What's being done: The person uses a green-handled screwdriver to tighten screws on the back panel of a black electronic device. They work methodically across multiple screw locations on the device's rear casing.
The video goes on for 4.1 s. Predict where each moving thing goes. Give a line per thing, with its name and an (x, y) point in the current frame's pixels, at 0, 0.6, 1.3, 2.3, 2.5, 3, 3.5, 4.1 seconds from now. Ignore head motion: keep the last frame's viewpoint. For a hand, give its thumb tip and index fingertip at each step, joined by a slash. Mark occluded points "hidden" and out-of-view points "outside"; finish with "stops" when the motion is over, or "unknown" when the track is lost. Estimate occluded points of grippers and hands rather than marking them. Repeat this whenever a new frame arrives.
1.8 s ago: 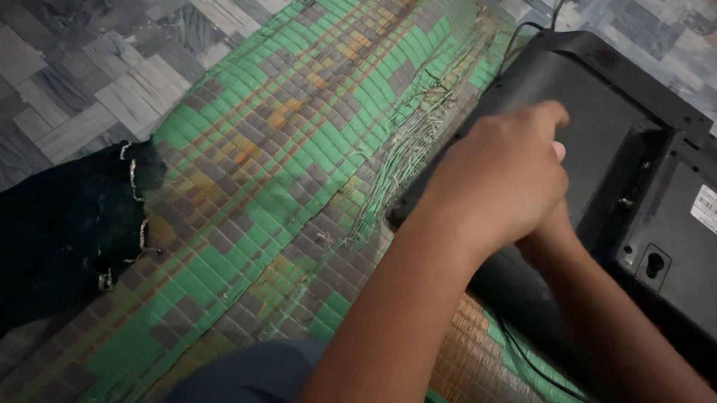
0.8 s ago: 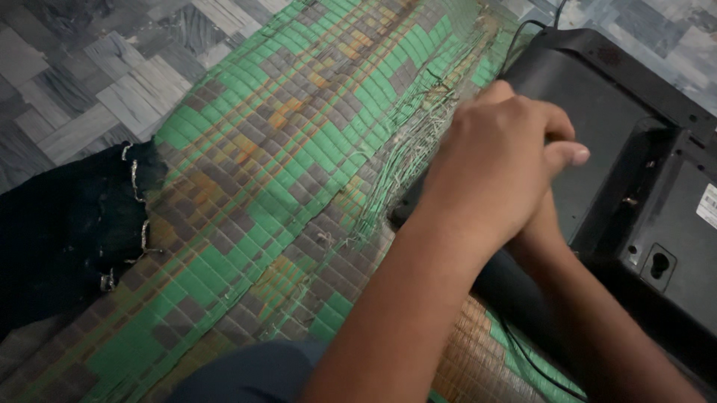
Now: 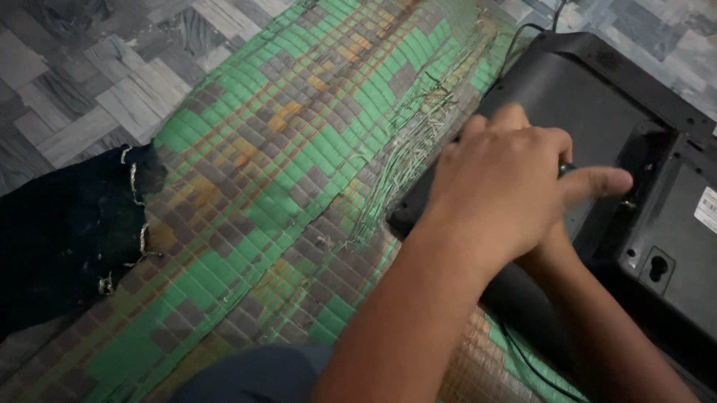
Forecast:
green-handled screwdriver: (565, 169) hidden hidden (533, 138) hidden hidden hidden hidden
left hand: (619, 189)/(553, 168) (558, 146)/(545, 149) (545, 113)/(527, 117) (576, 145)/(529, 121) (554, 136)/(526, 102) (528, 144)/(525, 129) (542, 126)/(521, 90) (574, 141)/(540, 117)
right hand: (473, 175)/(474, 154) (471, 177)/(478, 153) (461, 170)/(467, 137) (472, 173)/(479, 153) (471, 172)/(478, 155) (485, 194)/(493, 185) (465, 182)/(468, 156) (484, 168)/(488, 160)

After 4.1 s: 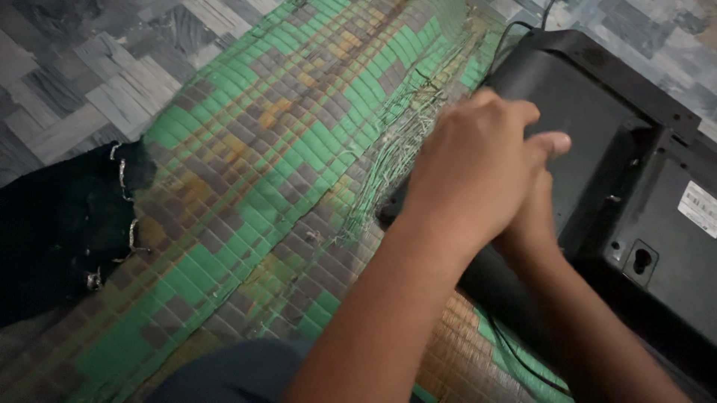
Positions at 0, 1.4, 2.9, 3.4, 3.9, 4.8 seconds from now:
left hand: (564, 139)/(532, 116) (523, 135)/(540, 96) (488, 114)/(467, 87) (488, 118)/(468, 90) (489, 121)/(471, 90) (467, 124)/(501, 107)
right hand: (478, 166)/(481, 159) (457, 171)/(456, 151) (453, 176)/(457, 172) (458, 180)/(459, 170) (460, 181)/(463, 174) (448, 176)/(445, 157)

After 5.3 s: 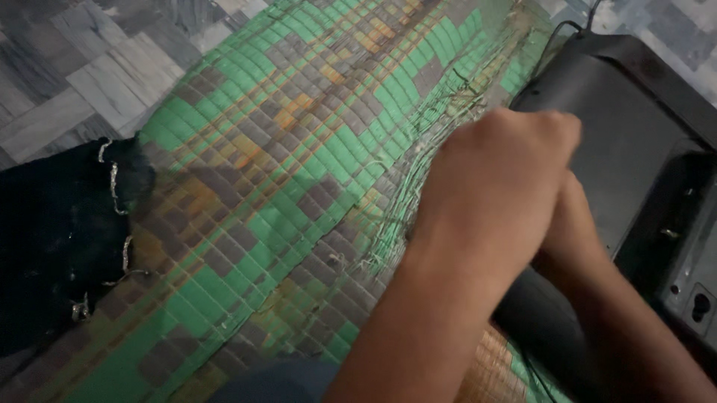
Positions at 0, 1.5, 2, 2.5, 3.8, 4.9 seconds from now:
green-handled screwdriver: hidden (546, 160) (550, 147) (552, 145) (532, 146) (541, 153)
left hand: (548, 150)/(540, 155) (562, 169)/(548, 142) (530, 147)/(562, 120) (577, 159)/(586, 124) (571, 155)/(536, 118) (574, 180)/(535, 149)
right hand: (490, 202)/(497, 181) (482, 186)/(484, 170) (498, 195)/(491, 171) (491, 180)/(503, 159) (484, 181)/(485, 182) (472, 200)/(477, 185)

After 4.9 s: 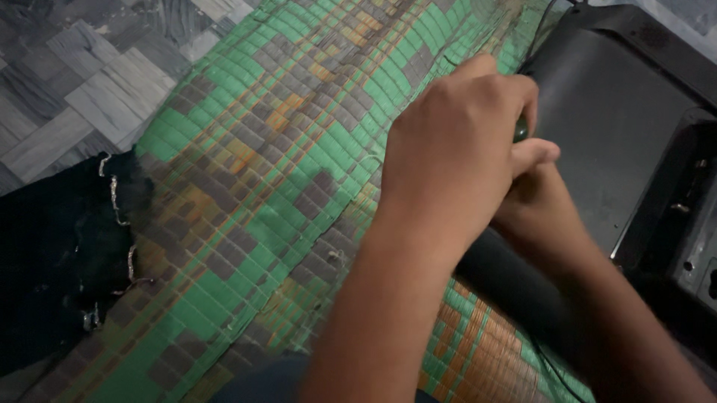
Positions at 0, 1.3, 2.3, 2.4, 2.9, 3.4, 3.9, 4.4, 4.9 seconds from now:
green-handled screwdriver: (520, 132) (513, 115) (521, 120) (517, 112) (530, 124) (529, 111) (522, 111) (527, 105) hidden
left hand: (551, 157)/(512, 129) (562, 135)/(520, 79) (555, 145)/(514, 88) (563, 141)/(514, 81) (531, 146)/(538, 102) (523, 128)/(540, 88) (524, 125)/(532, 92) (515, 119)/(542, 70) (526, 127)/(557, 69)
right hand: (457, 185)/(462, 169) (463, 179)/(471, 147) (465, 180)/(468, 173) (467, 170)/(473, 161) (465, 181)/(469, 157) (480, 178)/(483, 148) (477, 175)/(474, 143) (480, 169)/(480, 141) (473, 167)/(482, 121)

